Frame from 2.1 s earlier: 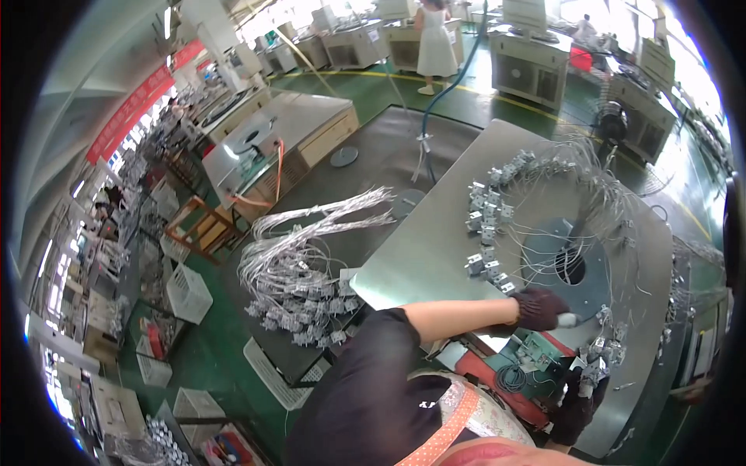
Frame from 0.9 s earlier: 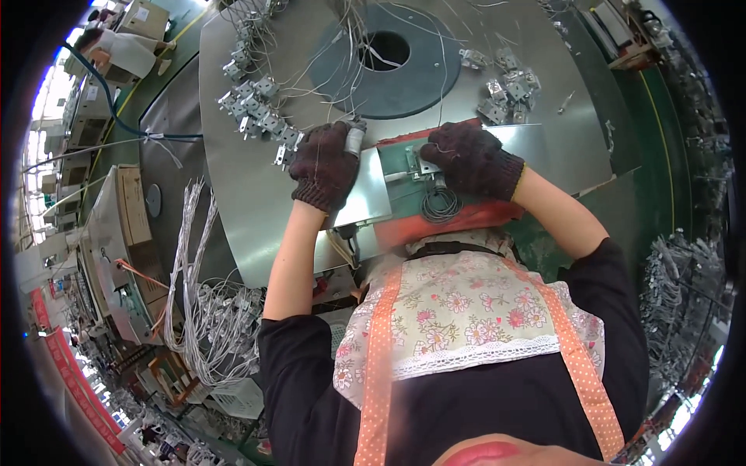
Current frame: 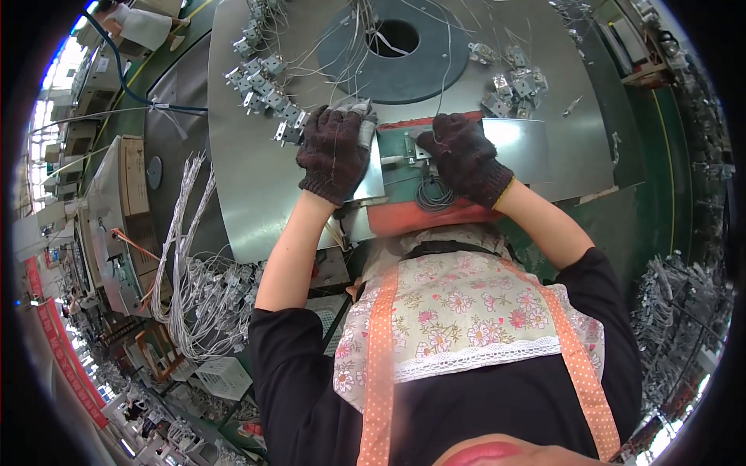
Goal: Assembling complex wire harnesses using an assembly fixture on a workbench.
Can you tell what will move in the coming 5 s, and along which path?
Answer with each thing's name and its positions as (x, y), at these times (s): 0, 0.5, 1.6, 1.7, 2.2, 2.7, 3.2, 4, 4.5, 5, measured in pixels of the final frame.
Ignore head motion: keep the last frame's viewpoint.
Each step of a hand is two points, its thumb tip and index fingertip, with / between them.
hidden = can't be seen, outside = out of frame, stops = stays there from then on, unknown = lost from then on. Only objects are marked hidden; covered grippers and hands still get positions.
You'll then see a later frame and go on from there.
metal thermostat with capillary wire: (420, 149) (467, 135) (426, 154) (425, 152) (423, 150) (431, 151) (438, 152) (429, 158) stops
left hand: (367, 126)/(361, 111) (369, 126)/(357, 123) (374, 128)/(364, 123) (372, 128)/(363, 124) (381, 129)/(375, 115) (438, 166)/(440, 141) (430, 165)/(423, 131) (417, 166)/(416, 129) (419, 165)/(416, 130) (425, 167)/(421, 131)
right hand: (433, 158)/(423, 142) (477, 166)/(449, 121) (454, 159)/(436, 140) (455, 160)/(435, 143) (441, 158)/(427, 138) (434, 176)/(424, 118) (520, 92)/(516, 70) (497, 93)/(502, 69) (514, 96)/(520, 69) (484, 78)/(490, 55)

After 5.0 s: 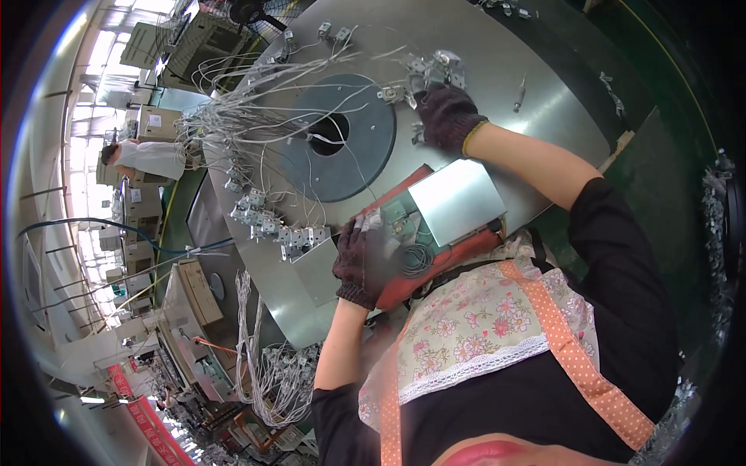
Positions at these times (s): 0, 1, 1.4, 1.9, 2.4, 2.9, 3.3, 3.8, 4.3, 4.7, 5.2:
metal thermostat with capillary wire: (399, 230) (407, 228) (400, 229) (401, 229) (402, 228) (392, 224) (328, 213) hidden hidden hidden hidden
metal thermostat with capillary wire: hidden hidden hidden (447, 87) (488, 155) (405, 180) (375, 189) (395, 203) (385, 231) (383, 232) (407, 224)
left hand: (397, 240)/(379, 212) (396, 240)/(380, 213) (397, 239)/(379, 211) (399, 235)/(383, 210) (405, 232)/(385, 207) (400, 223)/(386, 203) (348, 204)/(345, 190) (329, 220)/(326, 213) (327, 218)/(321, 211) (370, 232)/(361, 214) (401, 237)/(388, 215)
right hand: (423, 120)/(417, 94) (440, 116)/(421, 101) (460, 124)/(430, 124) (453, 94)/(430, 83) (496, 138)/(460, 131) (412, 178)/(389, 162) (387, 190)/(359, 164) (400, 225)/(388, 189) (400, 227)/(387, 221) (401, 231)/(367, 205) (414, 202)/(385, 186)

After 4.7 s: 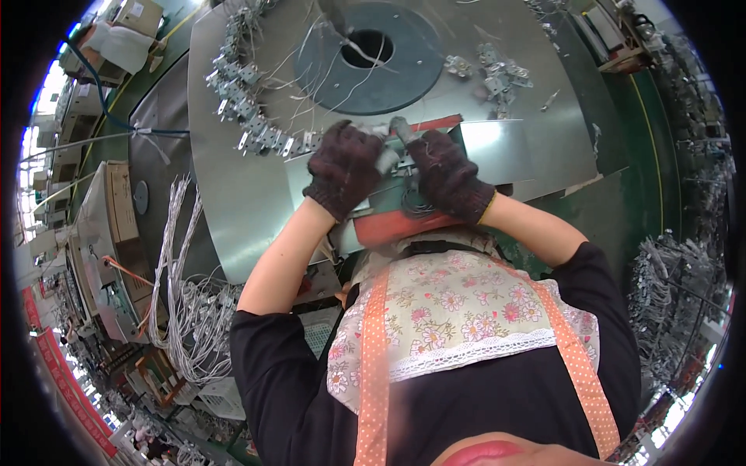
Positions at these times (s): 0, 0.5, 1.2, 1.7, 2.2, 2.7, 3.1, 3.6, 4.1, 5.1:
metal thermostat with capillary wire: (403, 161) (421, 164) (418, 167) (419, 163) (414, 166) (411, 165) (412, 166) (412, 168) (416, 164) (286, 132)
metal thermostat with capillary wire: hidden (510, 110) (511, 101) (553, 136) (551, 129) (523, 121) (514, 118) (507, 117) (491, 128) (445, 135)
left hand: (388, 157)/(385, 135) (412, 174)/(405, 148) (413, 174)/(401, 141) (416, 172)/(404, 140) (412, 174)/(401, 141) (410, 171)/(414, 145) (409, 173)/(411, 145) (413, 173)/(413, 141) (411, 174)/(402, 144) (319, 129)/(316, 114)
right hand: (419, 167)/(402, 126) (454, 141)/(438, 114) (508, 115)/(501, 90) (571, 121)/(546, 108) (592, 132)/(547, 113) (526, 133)/(475, 87) (512, 137)/(471, 90) (499, 136)/(467, 91) (497, 145)/(467, 101) (452, 174)/(430, 112)

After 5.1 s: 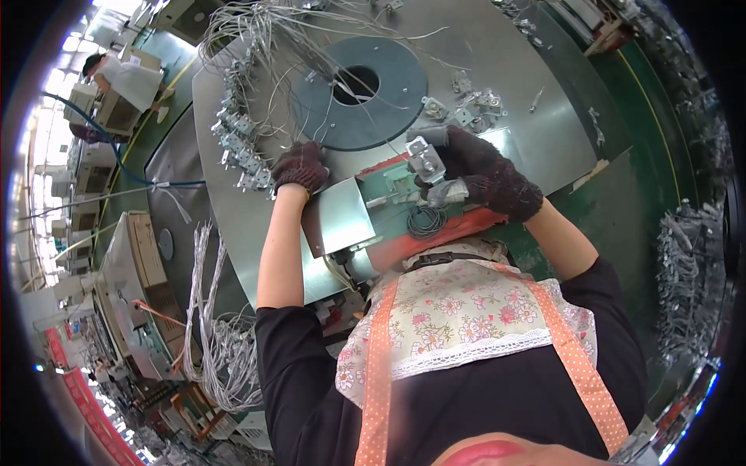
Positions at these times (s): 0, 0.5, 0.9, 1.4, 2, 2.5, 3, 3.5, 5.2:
metal thermostat with capillary wire: (425, 160) (425, 166) (427, 169) (413, 171) (408, 181) (410, 175) (424, 168) (404, 187) (418, 181)
left hand: (321, 168)/(317, 153) (323, 169)/(318, 154) (335, 165)/(326, 158) (334, 162)/(324, 155) (337, 161)/(326, 153) (337, 160)/(327, 153) (337, 161)/(329, 153) (335, 164)/(324, 158) (412, 185)/(409, 165)
right hand: (439, 194)/(411, 139) (424, 192)/(406, 139) (433, 175)/(409, 137) (420, 186)/(393, 143) (417, 203)/(390, 149) (420, 195)/(395, 144) (434, 190)/(410, 142) (426, 191)/(409, 178) (449, 123)/(423, 96)

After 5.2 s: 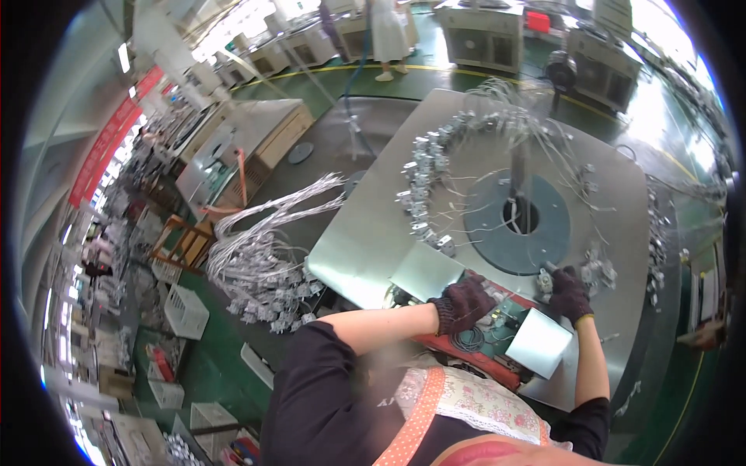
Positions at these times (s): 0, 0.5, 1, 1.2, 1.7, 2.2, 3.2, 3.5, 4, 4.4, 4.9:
metal thermostat with capillary wire: (492, 312) (498, 310) (483, 312) (484, 315) (481, 311) (487, 314) (497, 321) (502, 315) (510, 290) hidden hidden
metal thermostat with capillary wire: (544, 282) (590, 297) (580, 328) (570, 316) (554, 324) (550, 335) (554, 343) (579, 333) (530, 342) (560, 332) (484, 302)
left hand: (486, 311)/(498, 298) (482, 316)/(492, 298) (473, 315)/(479, 298) (479, 319)/(492, 296) (476, 313)/(485, 289) (475, 309)/(487, 298) (490, 319)/(488, 303) (492, 310)/(493, 296) (508, 296)/(519, 287) (490, 247)/(490, 244) (464, 248)/(461, 244)
right hand: (544, 301)/(549, 268) (599, 295)/(590, 282) (576, 339)/(579, 314) (557, 330)/(569, 300) (558, 325)/(540, 300) (580, 355)/(541, 297) (539, 341)/(549, 306) (571, 340)/(574, 314) (531, 345)/(548, 314) (556, 334)/(556, 312) (499, 320)/(495, 303)

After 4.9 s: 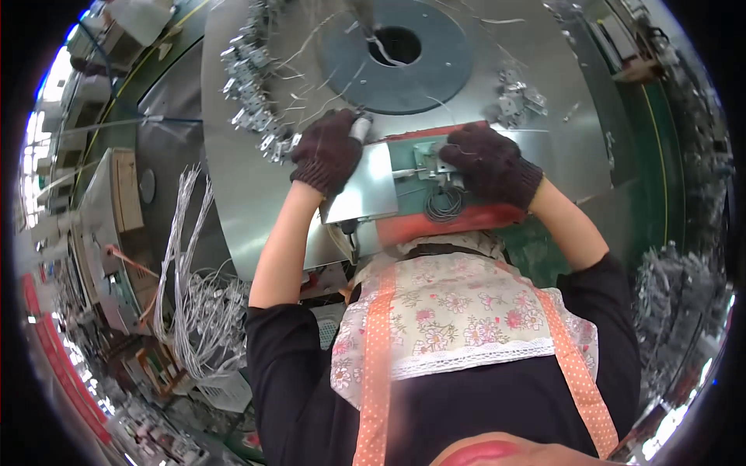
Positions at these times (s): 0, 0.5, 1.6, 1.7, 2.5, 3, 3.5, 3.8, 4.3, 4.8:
metal thermostat with capillary wire: (436, 163) (431, 166) (455, 157) (456, 157) (441, 171) (437, 170) (439, 169) stops
small metal thermostat body: hidden hidden hidden hidden hidden (528, 69) (502, 57) (585, 63) hidden hidden
left hand: (364, 122)/(356, 120) (371, 122)/(359, 109) (444, 158)/(438, 143) (442, 158)/(436, 143) (437, 178)/(430, 144) (429, 176)/(425, 141) (435, 178)/(430, 141) stops
right hand: (464, 167)/(446, 154) (449, 177)/(438, 161) (517, 96)/(503, 75) (520, 98)/(501, 78) (521, 113)/(521, 87) (525, 71)/(512, 53) (518, 69)/(516, 50) (571, 77)/(569, 60) (553, 72)/(542, 66) (526, 61)/(505, 55)

